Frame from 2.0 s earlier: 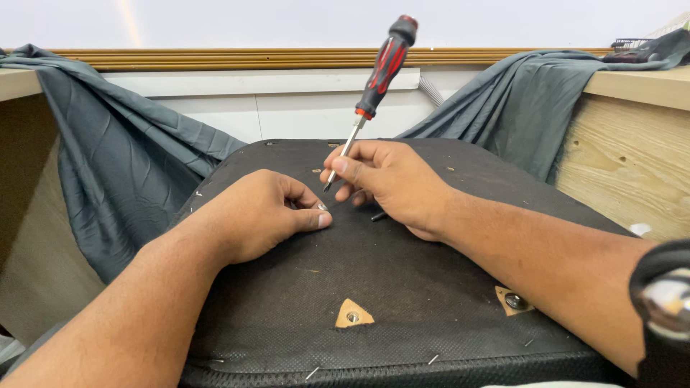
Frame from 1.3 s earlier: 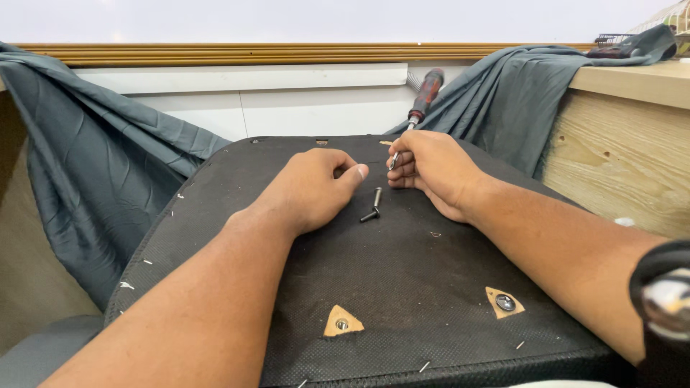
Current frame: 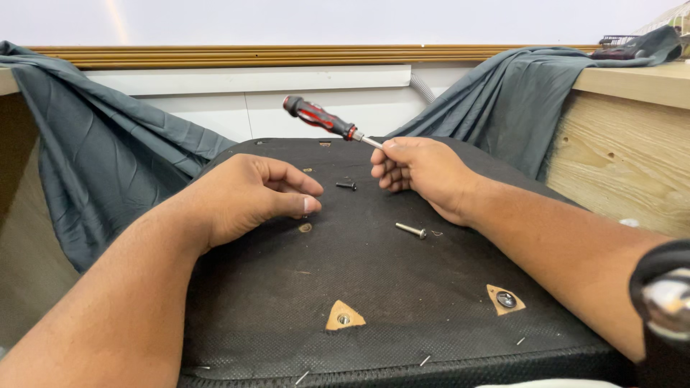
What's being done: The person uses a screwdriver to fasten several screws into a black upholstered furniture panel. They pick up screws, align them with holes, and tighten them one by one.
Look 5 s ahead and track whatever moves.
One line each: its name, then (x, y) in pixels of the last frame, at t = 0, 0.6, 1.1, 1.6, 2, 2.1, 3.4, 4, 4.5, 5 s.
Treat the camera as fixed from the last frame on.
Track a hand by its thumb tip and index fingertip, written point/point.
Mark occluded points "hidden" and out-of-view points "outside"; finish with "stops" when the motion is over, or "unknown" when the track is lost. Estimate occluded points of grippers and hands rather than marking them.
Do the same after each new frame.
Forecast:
red and black screwdriver: (345, 129) (350, 110) (348, 111) (347, 111) (349, 112) (349, 112) (381, 103) (365, 94) (446, 101) (479, 113)
left hand: (319, 205)/(315, 199) (322, 219)/(321, 194) (319, 222)/(323, 197) (312, 231)/(298, 225) (308, 232)/(287, 222) (308, 230)/(286, 221) (321, 221)/(295, 213) (358, 215)/(322, 190) (495, 205)/(450, 167) (506, 168)/(502, 187)
right hand: (388, 144)/(376, 165) (385, 135)/(377, 152) (386, 136)/(376, 154) (385, 137)/(375, 154) (387, 137)/(377, 155) (387, 137)/(377, 155) (399, 131)/(385, 141) (391, 126)/(371, 132) (449, 133)/(435, 132) (483, 129)/(466, 144)

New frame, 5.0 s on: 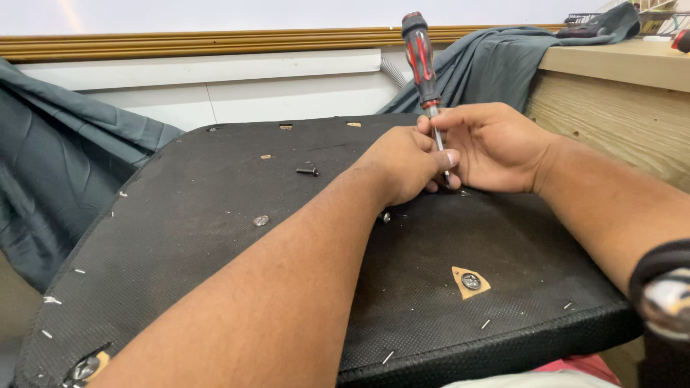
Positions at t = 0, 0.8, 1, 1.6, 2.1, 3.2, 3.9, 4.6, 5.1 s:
red and black screwdriver: (429, 99) (459, 102) (466, 100) (478, 98) (488, 97) (466, 90) stops
left hand: (458, 154)/(455, 173) (469, 185)/(451, 173) (469, 183)/(452, 173) (470, 188)/(451, 175) (477, 190)/(459, 174) (471, 186)/(456, 170) (470, 196)/(456, 176) (468, 181)/(451, 163) (473, 181)/(459, 164)
right hand: (434, 116)/(418, 131) (475, 71)/(432, 90) (485, 68)/(437, 89) (510, 49)/(452, 89) (504, 51)/(464, 106) (439, 94)/(438, 121) (437, 104)/(437, 126) (442, 101)/(437, 125) (442, 99)/(435, 122)

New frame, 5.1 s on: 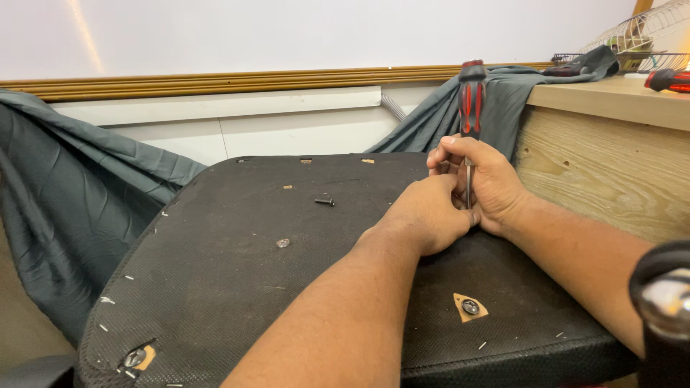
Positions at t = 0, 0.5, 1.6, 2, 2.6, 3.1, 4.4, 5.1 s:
red and black screwdriver: (470, 131) (466, 136) (466, 133) (472, 134) (472, 133) (477, 132) (487, 135) (514, 132)
left hand: (479, 215)/(465, 198) (471, 226)/(469, 205) (478, 210)/(470, 197) (476, 212)/(471, 193) (480, 231)/(467, 206) (481, 210)/(470, 203) (465, 238)/(462, 224) (473, 232)/(459, 220)
right hand: (448, 139)/(442, 159) (447, 144)/(449, 162) (451, 140)/(448, 160) (453, 139)/(451, 158) (457, 137)/(456, 157) (460, 136)/(451, 157) (459, 135)/(457, 159) (484, 127)/(495, 152)

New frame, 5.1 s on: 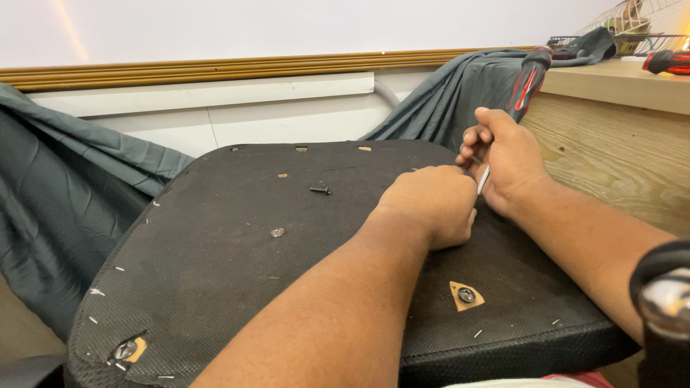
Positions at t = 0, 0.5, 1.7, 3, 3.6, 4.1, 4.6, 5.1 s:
red and black screwdriver: (512, 116) (520, 117) (528, 118) (399, 136) (355, 127) (368, 146) (371, 148) (349, 150)
long silver screw: hidden hidden (359, 224) (359, 224) (297, 221) (327, 229) (330, 230) (278, 222)
short black screw: hidden hidden hidden (309, 211) (252, 229) (237, 209) hidden hidden
left hand: (469, 218)/(455, 206) (476, 219)/(459, 212) (466, 188)/(458, 206) (313, 193)/(310, 207) (261, 213)/(260, 231) (266, 232)/(253, 211) (272, 226)/(262, 227) (244, 223)/(258, 219)
right hand: (481, 111)/(492, 137) (487, 111)/(497, 135) (496, 106)/(500, 130) (366, 123)/(371, 155) (313, 116)/(319, 153) (335, 132)/(340, 169) (337, 135)/(344, 171) (301, 147)/(300, 171)

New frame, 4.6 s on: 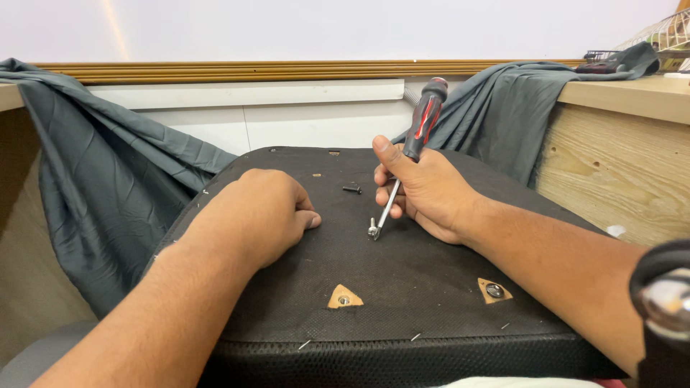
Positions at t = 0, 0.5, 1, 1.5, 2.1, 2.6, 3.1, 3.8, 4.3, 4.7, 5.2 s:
red and black screwdriver: (412, 151) (392, 153) (385, 157) (398, 154) (434, 142) (413, 149) (403, 157) (396, 160) (419, 145) (422, 153) (419, 156)
long silver screw: (373, 227) (328, 216) (330, 220) (328, 215) (345, 181) (330, 195) (316, 207) (326, 201) (334, 197) (346, 199) (332, 209)
short black screw: (351, 190) (351, 190) (351, 190) (351, 190) (351, 190) (336, 201) (321, 212) (326, 197) (329, 186) (333, 201) (336, 201)
left hand: (315, 222)/(305, 223) (289, 218)/(302, 216) (296, 222)/(296, 217) (304, 228)/(300, 220) (313, 223)/(305, 221) (333, 216)/(324, 215) (305, 210)/(300, 209) (300, 225)/(306, 215) (307, 185)/(295, 187) (317, 215)/(304, 193) (315, 217)/(309, 218)
right hand: (380, 138)/(384, 173) (346, 148)/(343, 172) (334, 170)/(342, 182) (346, 158)/(353, 171) (381, 137)/(383, 148) (366, 153)/(368, 167) (350, 169)/(356, 180) (341, 170)/(347, 181) (365, 145)/(374, 159) (372, 155)/(378, 169) (368, 158)/(375, 173)

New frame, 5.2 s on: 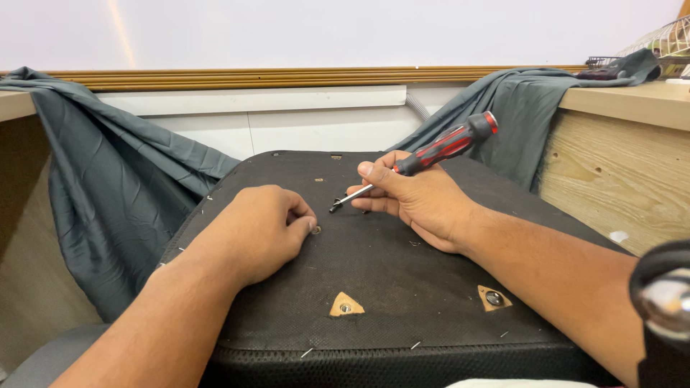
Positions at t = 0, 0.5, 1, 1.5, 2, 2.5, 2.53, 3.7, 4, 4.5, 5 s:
red and black screwdriver: (417, 161) (410, 161) (402, 157) (382, 158) (386, 167) (402, 152) (402, 151) (360, 135) (355, 142) (388, 147) (381, 147)
long silver screw: (332, 214) (319, 225) (315, 226) (332, 221) (350, 216) (367, 211) (367, 211) (367, 211) hidden hidden hidden
short black screw: (335, 206) (333, 203) (331, 204) (331, 205) (330, 206) (330, 207) (330, 206) (315, 213) hidden hidden hidden
left hand: (315, 222)/(309, 223) (314, 232)/(309, 226) (296, 229)/(292, 229) (310, 224)/(302, 223) (315, 231)/(311, 222) (320, 223)/(313, 224) (320, 224)/(313, 225) (317, 229)/(297, 235) (319, 228)/(300, 231) (322, 220)/(296, 223) (316, 227)/(301, 230)
right hand: (367, 163)/(374, 178) (361, 167)/(365, 180) (352, 164)/(354, 180) (333, 168)/(342, 184) (335, 176)/(335, 189) (357, 150)/(354, 175) (357, 150)/(355, 175) (309, 151)/(327, 184) (307, 168)/(324, 191) (346, 148)/(355, 174) (333, 158)/(348, 180)

